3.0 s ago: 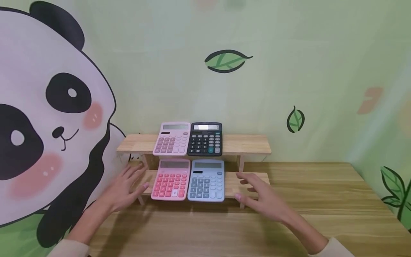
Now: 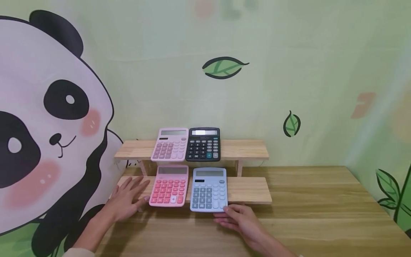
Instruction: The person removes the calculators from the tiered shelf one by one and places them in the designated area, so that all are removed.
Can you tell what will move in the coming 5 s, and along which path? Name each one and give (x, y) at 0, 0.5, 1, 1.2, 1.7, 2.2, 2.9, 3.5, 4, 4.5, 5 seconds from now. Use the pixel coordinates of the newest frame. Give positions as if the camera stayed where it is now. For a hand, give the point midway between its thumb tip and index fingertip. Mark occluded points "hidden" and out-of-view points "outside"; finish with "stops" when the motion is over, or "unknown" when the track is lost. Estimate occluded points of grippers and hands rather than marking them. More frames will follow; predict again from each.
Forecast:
light blue calculator: (209, 189) (210, 190) (210, 192) (211, 195) (216, 196) (232, 188) (272, 165) (292, 155) (293, 160) (291, 170) (289, 174)
right hand: (218, 202) (220, 197) (219, 197) (220, 199) (226, 198) (244, 189) (279, 170) (300, 161) (296, 164) (296, 172) (296, 175)

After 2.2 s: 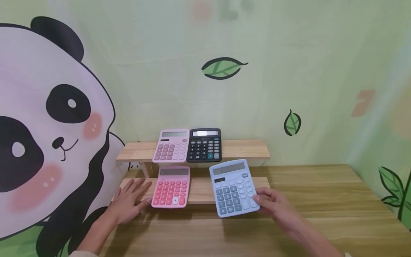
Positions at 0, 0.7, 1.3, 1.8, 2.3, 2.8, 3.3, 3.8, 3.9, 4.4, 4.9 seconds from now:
light blue calculator: (234, 188) (272, 164) (293, 154) (294, 159) (292, 169) (291, 173) (290, 175) (289, 175) (289, 175) (290, 177) (291, 179)
right hand: (245, 189) (281, 169) (301, 160) (298, 164) (298, 171) (298, 175) (296, 175) (296, 175) (297, 176) stops

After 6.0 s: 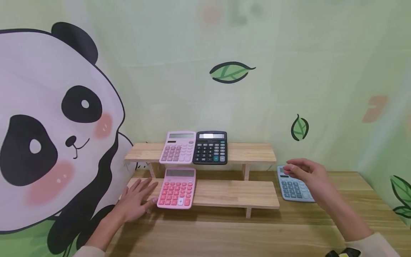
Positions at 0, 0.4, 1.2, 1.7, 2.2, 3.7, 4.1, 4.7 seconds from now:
black calculator: (210, 147) (210, 147) (210, 147) (210, 147) (211, 148) (219, 152) stops
right hand: (279, 161) (246, 161) (218, 162) (214, 163) (215, 162) (229, 164) (229, 165) (228, 160)

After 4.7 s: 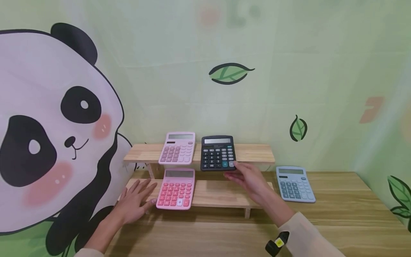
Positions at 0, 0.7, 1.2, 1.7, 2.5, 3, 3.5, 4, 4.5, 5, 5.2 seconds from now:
black calculator: (218, 153) (217, 154) (216, 154) (216, 155) (238, 154) (281, 152) (307, 160) (329, 168) (332, 180) (331, 184) (332, 185)
right hand: (227, 160) (226, 161) (224, 162) (225, 159) (248, 157) (288, 155) unknown

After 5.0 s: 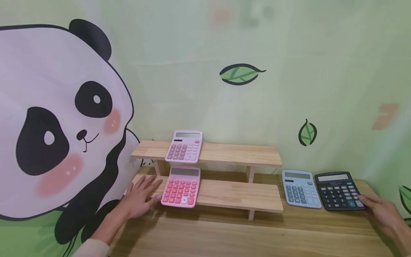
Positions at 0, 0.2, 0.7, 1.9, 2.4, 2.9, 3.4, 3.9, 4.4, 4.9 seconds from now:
right hand: (346, 189) (346, 191) (348, 193) (321, 171) (283, 161) (246, 162) (217, 156) (198, 159) (190, 163) (187, 161)

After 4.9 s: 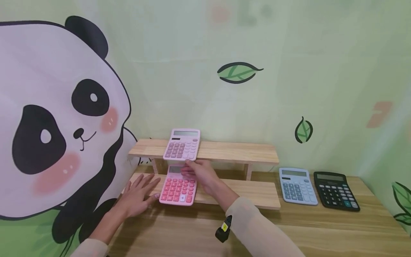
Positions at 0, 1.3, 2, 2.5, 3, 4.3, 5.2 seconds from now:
pale pink calculator: (182, 144) (193, 151) (193, 151) (198, 154) (226, 144) (305, 178) (312, 210)
right hand: (185, 159) (199, 163) (203, 158) (209, 159) (237, 152) (311, 183) (318, 211)

